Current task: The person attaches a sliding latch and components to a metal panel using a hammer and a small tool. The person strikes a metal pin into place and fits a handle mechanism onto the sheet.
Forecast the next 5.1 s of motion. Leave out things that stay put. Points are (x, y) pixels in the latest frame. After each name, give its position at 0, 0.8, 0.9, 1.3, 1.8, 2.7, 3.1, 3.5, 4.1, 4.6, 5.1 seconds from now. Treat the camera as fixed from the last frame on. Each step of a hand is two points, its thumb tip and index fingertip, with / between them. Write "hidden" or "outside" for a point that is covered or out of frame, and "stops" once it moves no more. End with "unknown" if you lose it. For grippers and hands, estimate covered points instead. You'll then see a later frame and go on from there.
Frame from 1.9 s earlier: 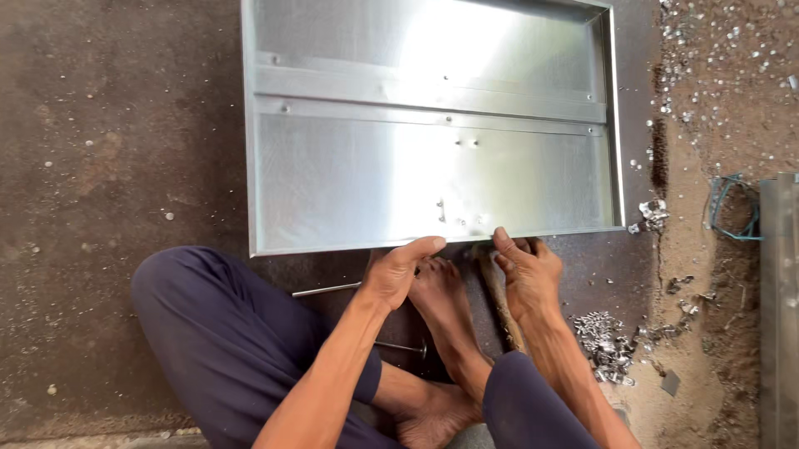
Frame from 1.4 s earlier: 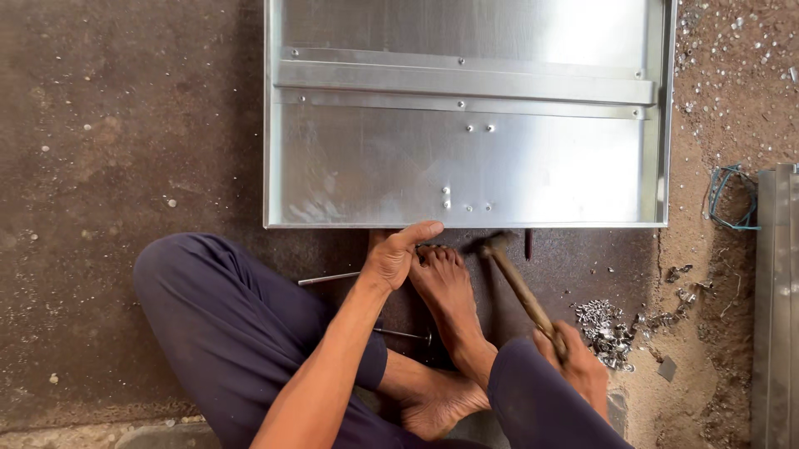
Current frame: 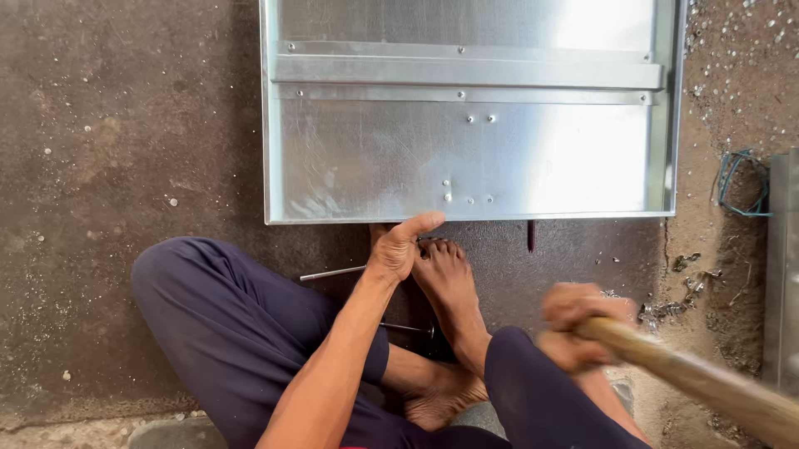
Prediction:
galvanized metal tray panel: (467, 77) (529, 20) (509, 13) (475, 61) (461, 63) (468, 47) (474, 50) (462, 46) (486, 48) outside (527, 12)
wooden-handled hammer: (712, 380) (548, 313) (548, 313) (548, 313) (548, 313) (514, 238) (591, 215) (789, 326) (619, 278) (650, 312) (650, 312)
left hand: (433, 222)/(429, 209) (477, 83)/(492, 91) (459, 65)/(473, 71) (423, 176)/(429, 177) (329, 211)/(324, 201) (337, 165)/(310, 147) (342, 163)/(301, 149) (330, 167)/(304, 148) (359, 231)/(363, 127) outside (366, 215)/(354, 230)
right hand: (595, 348)/(567, 315) (432, 142)/(439, 117) (425, 154)/(432, 121) (471, 198)/(485, 160) (482, 219)/(475, 185) (534, 291)/(525, 298) (531, 272)/(526, 282) (537, 293)/(538, 302) (592, 310)/(598, 321) (530, 279)/(535, 259) (602, 251)/(579, 167)

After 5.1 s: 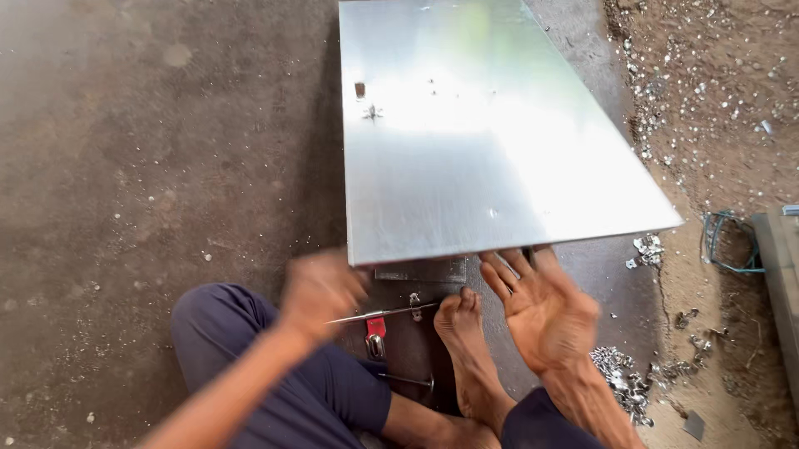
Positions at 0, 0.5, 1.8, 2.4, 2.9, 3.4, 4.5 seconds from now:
galvanized metal tray panel: (474, 135) (494, 144) (463, 208) (465, 230) (463, 215) stops
steel sliding latch bolt: (381, 313) (378, 329) (444, 214) (434, 207) (399, 192) (394, 195) (407, 191)
small metal rivet: hidden hidden hidden (590, 297) (471, 197) hidden hidden
left hand: (372, 271)/(364, 285) (390, 338)/(400, 321) (489, 228)/(491, 223) (480, 220)/(480, 223) (431, 201)/(430, 197) (427, 203)/(428, 197) (398, 187)/(395, 163)
right hand: (537, 279)/(524, 229) (538, 248)/(526, 264) (611, 399)/(613, 384) (597, 298)/(594, 296) (475, 196)/(474, 198) (442, 187)/(441, 189) (437, 199)/(449, 187)

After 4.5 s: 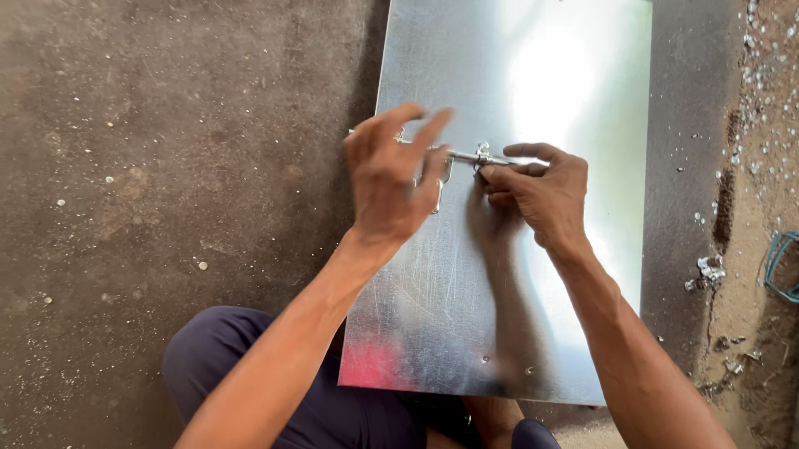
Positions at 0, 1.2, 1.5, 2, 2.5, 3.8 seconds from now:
galvanized metal tray panel: (502, 181) (657, 125) (492, 149) (511, 166) (505, 160) (505, 55)
steel sliding latch bolt: (449, 153) (745, 435) (576, 423) outside (610, 448) (578, 270)
left hand: (441, 153)/(444, 119) (583, 351)/(660, 333) (450, 418)/(472, 396) (457, 238)/(471, 225) (450, 222)/(467, 210) (439, 112)/(480, 107)
right hand: (487, 169)/(502, 147) (637, 209)/(614, 183) (555, 250)/(526, 234) (580, 269)/(530, 246) (574, 263)/(520, 239) (427, 313)/(424, 285)

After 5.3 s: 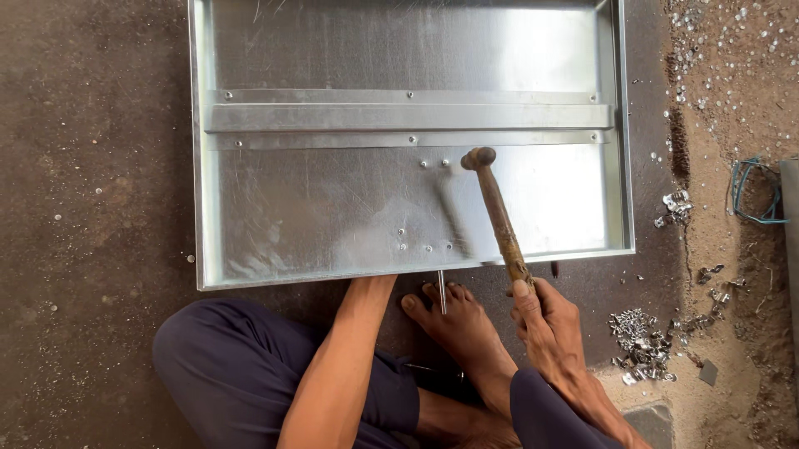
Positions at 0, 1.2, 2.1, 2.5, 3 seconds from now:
galvanized metal tray panel: (412, 127) (409, 129) (447, 110) (449, 109) (445, 102)
wooden-handled hammer: (502, 224) (498, 224) (619, 166) (628, 165) (566, 169)
left hand: (375, 192)/(398, 188) (377, 192)/(402, 189) (410, 199)/(434, 195) (418, 194)/(442, 193) (446, 254)/(482, 192)
right hand: (523, 289)/(510, 300) (534, 272)/(528, 295) (592, 240)/(611, 237) (594, 236)/(613, 232) (577, 255)/(568, 267)

